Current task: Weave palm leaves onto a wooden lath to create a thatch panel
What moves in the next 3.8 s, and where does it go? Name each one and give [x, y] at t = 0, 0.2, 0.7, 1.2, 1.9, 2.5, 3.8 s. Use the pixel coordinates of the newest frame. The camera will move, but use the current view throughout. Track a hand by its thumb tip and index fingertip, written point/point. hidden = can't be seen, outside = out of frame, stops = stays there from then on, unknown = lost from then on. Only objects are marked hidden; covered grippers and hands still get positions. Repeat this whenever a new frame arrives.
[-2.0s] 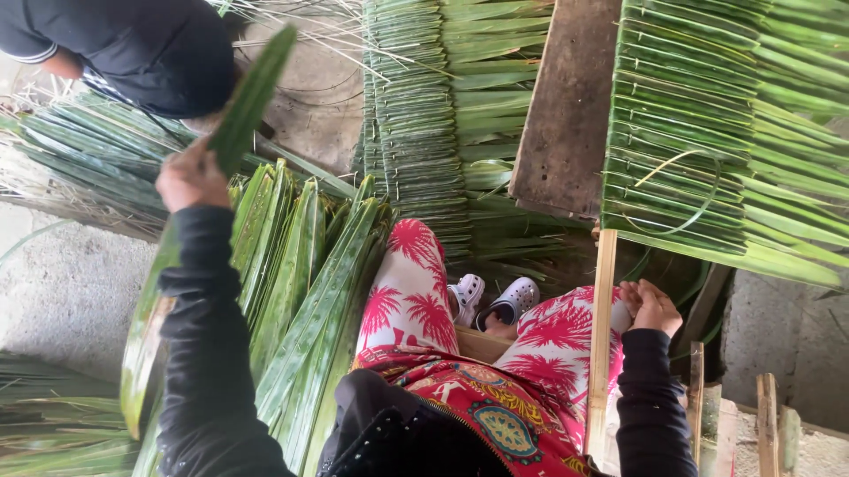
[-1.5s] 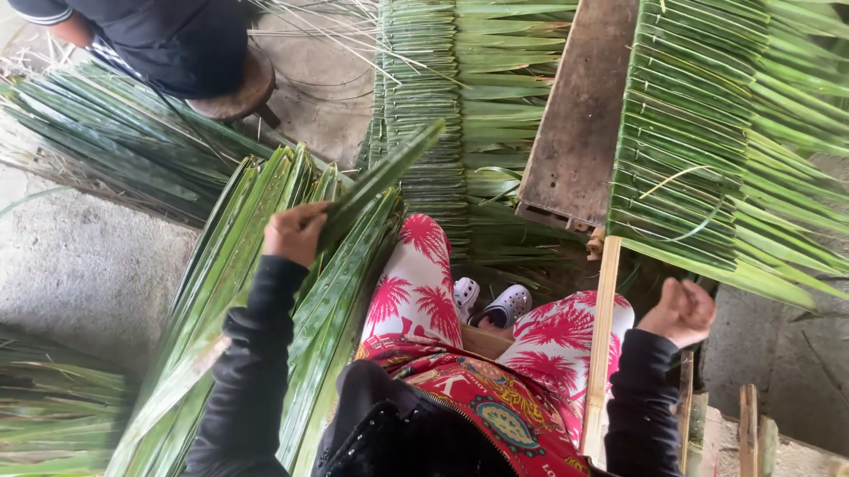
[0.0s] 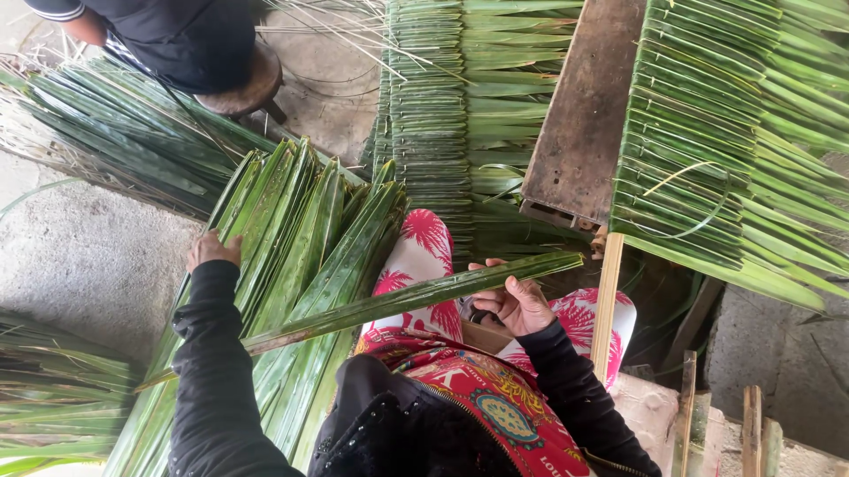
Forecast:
palm leaf with brown patch: [365, 311] [360, 318] [341, 338] [293, 351] [289, 355] [324, 288] [227, 382]
long green palm leaf: hidden hidden [202, 304] [196, 305] [213, 300] [285, 263] [330, 349]
left hand: [240, 236]/[219, 230] [249, 234]/[227, 234] [244, 242]/[234, 237] [231, 233]/[227, 233] [277, 210]/[278, 197] [392, 205]/[410, 172] [449, 295]/[426, 251]
right hand: [507, 278]/[487, 261] [506, 279]/[485, 265] [512, 277]/[491, 264] [514, 270]/[489, 259] [519, 255]/[495, 245] [535, 210]/[522, 191] [470, 238]/[471, 246]

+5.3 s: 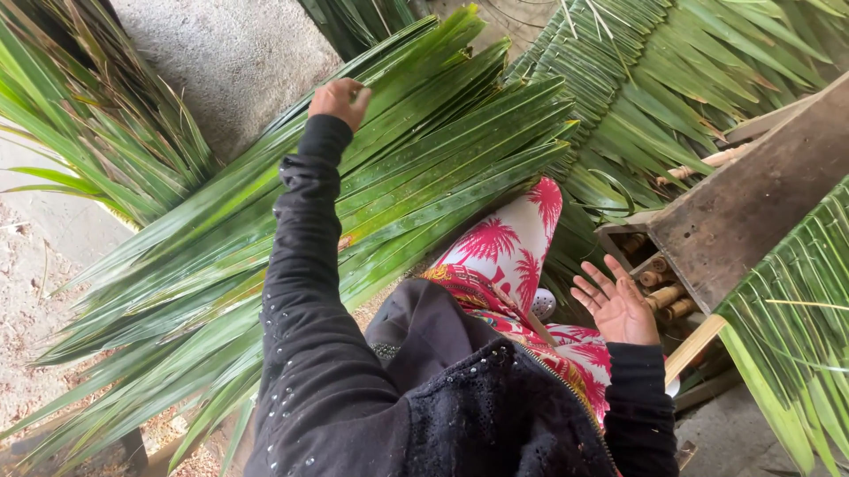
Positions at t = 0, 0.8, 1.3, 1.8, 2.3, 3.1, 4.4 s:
palm leaf with brown patch: [365, 232] [365, 232] [365, 232] [365, 232] [365, 232] [385, 274] [609, 291]
broad green palm leaf: hidden [282, 178] [292, 162] [299, 168] [346, 209] [358, 213] [436, 244]
left hand: [368, 89]/[361, 86] [393, 124]/[380, 117] [382, 90]/[379, 96] [395, 111]/[383, 99] [438, 179]/[432, 162] [440, 195]/[439, 174] [504, 253]/[507, 218]
right hand: [622, 280]/[606, 258] [622, 281]/[608, 259] [624, 282]/[610, 260] [619, 280]/[606, 257] [617, 282]/[604, 259] [597, 278]/[586, 254] [561, 234]/[554, 227]

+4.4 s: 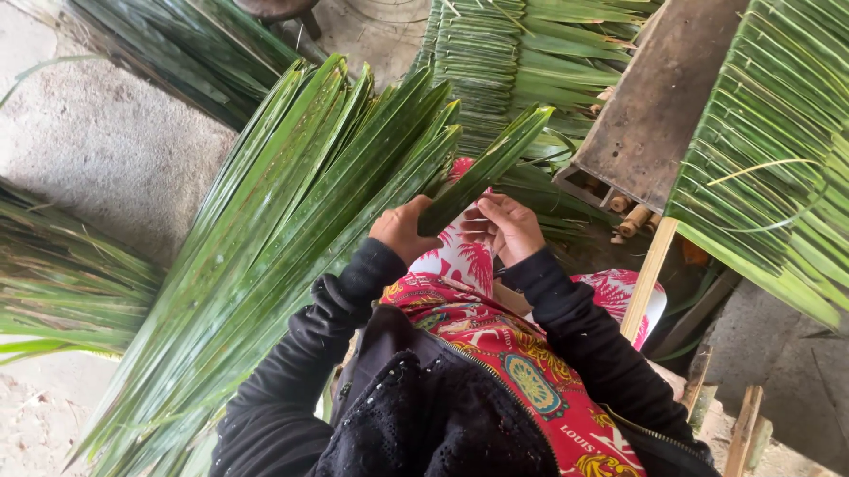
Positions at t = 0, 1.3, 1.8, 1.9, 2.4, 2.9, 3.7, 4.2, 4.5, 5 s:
palm leaf with brown patch: [371, 265] [590, 273] [578, 267] [580, 267] [589, 278] [639, 191] [749, 225] [718, 217] [798, 261] outside
broad green palm leaf: [378, 258] [420, 274] [417, 277] [419, 277] [428, 279] [492, 218] [406, 232] [524, 205] [554, 217] [571, 214]
left hand: [442, 241]/[433, 208] [449, 211]/[443, 202] [451, 215]/[447, 206] [452, 214]/[448, 205] [462, 219]/[460, 205] [570, 278]/[584, 220] [509, 268]/[520, 210] [620, 276]/[655, 249] [623, 258]/[654, 238] [636, 255]/[665, 239]
right hand: [482, 203]/[475, 199] [494, 206]/[489, 206] [490, 209]/[485, 206] [488, 210]/[483, 205] [496, 210]/[494, 206] [693, 243]/[675, 225] [555, 225]/[536, 229] [685, 276]/[668, 272] [685, 258]/[675, 258] [699, 256]/[683, 259]

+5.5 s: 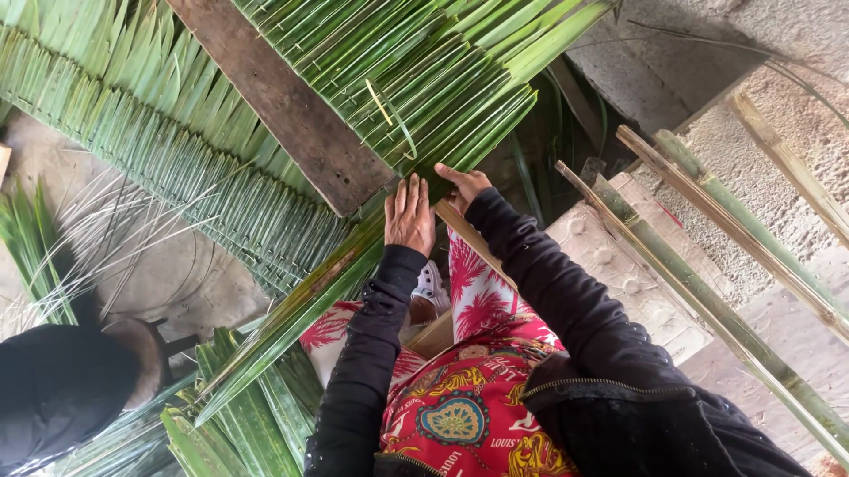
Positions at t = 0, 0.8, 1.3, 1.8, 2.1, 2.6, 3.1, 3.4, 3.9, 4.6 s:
palm leaf with brown patch: [367, 233] [372, 226] [365, 231] [376, 230] [375, 226] [434, 160] [471, 135] [469, 130] [462, 135] [469, 142]
broad green palm leaf: [371, 253] [377, 244] [372, 249] [377, 260] [374, 258] [445, 165] [506, 119] [507, 107] [511, 103] [535, 114]
left hand: [432, 204]/[423, 179] [438, 197]/[426, 170] [407, 195]/[403, 196] [413, 193]/[410, 209] [412, 189]/[412, 208] [426, 166]/[416, 187] [431, 158]/[416, 173] [430, 154]/[410, 171] [426, 157]/[409, 171] [425, 157]/[416, 165]
right hand: [437, 165]/[446, 168] [444, 154]/[453, 158] [449, 155]/[461, 161] [434, 156]/[452, 163] [442, 163]/[456, 169] [437, 157]/[448, 167] [458, 144]/[510, 133] [487, 107]/[497, 128] [476, 115]/[487, 131] [484, 126]/[499, 138]

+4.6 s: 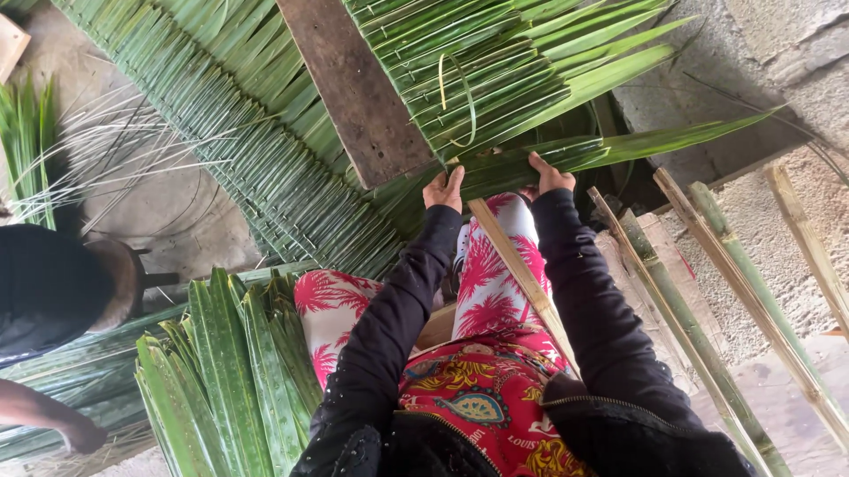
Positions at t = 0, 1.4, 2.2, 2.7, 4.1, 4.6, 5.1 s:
palm leaf with brown patch: [511, 163] [510, 162] [501, 153] [503, 146] [509, 138] stops
broad green palm leaf: [584, 152] [575, 153] [566, 140] [565, 128] [565, 113] stops
thin stitching strip: [458, 66] [458, 66] [458, 66] [458, 66] [445, 75] [446, 99] [457, 137]
left hand: [464, 167]/[451, 172] [459, 200]/[484, 202] [454, 193]/[481, 192] [457, 160]/[446, 179] [439, 98]/[435, 98] [437, 98]/[437, 101] [451, 137]/[443, 140]
right hand: [530, 151]/[540, 166] [535, 151]/[552, 170] [525, 138]/[541, 156] [523, 131]/[528, 147] [465, 142]/[483, 162] [466, 142]/[498, 161] [467, 139]/[493, 159]

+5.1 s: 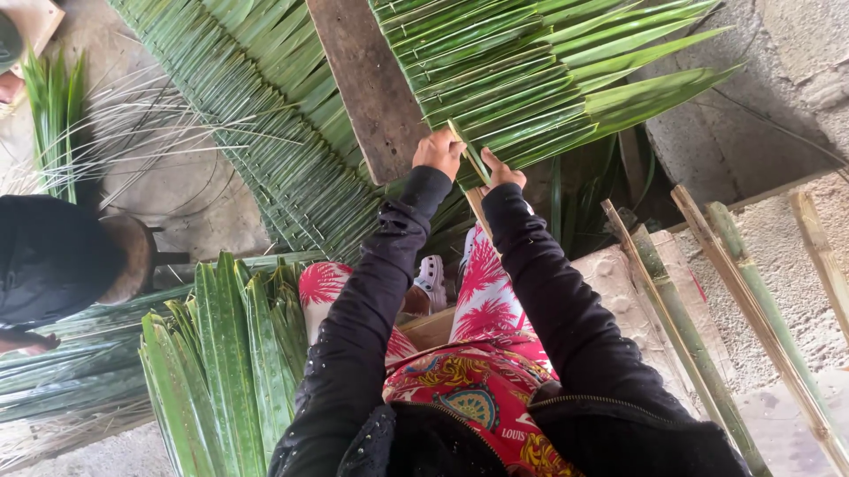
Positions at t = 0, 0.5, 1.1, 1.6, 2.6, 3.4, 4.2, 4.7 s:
palm leaf with brown patch: [517, 143] [517, 143] [518, 137] [529, 123] [522, 119] [527, 126] stops
thin stitching strip: [466, 146] [469, 150] [487, 157] [486, 84] [460, 113] [460, 132] [418, 160] [439, 242]
left hand: [462, 143]/[454, 145] [466, 146]/[459, 150] [467, 150]/[458, 151] [465, 148]/[467, 153] [460, 158]/[462, 155] [464, 166]/[467, 161] [438, 140]/[447, 144] [551, 274]/[547, 270]
right hand: [478, 146]/[503, 167] [481, 147]/[498, 166] [483, 145]/[499, 162] [479, 124]/[488, 127] [475, 114]/[487, 132] [483, 129]/[498, 146] [467, 137]/[489, 156] [471, 132]/[488, 150]

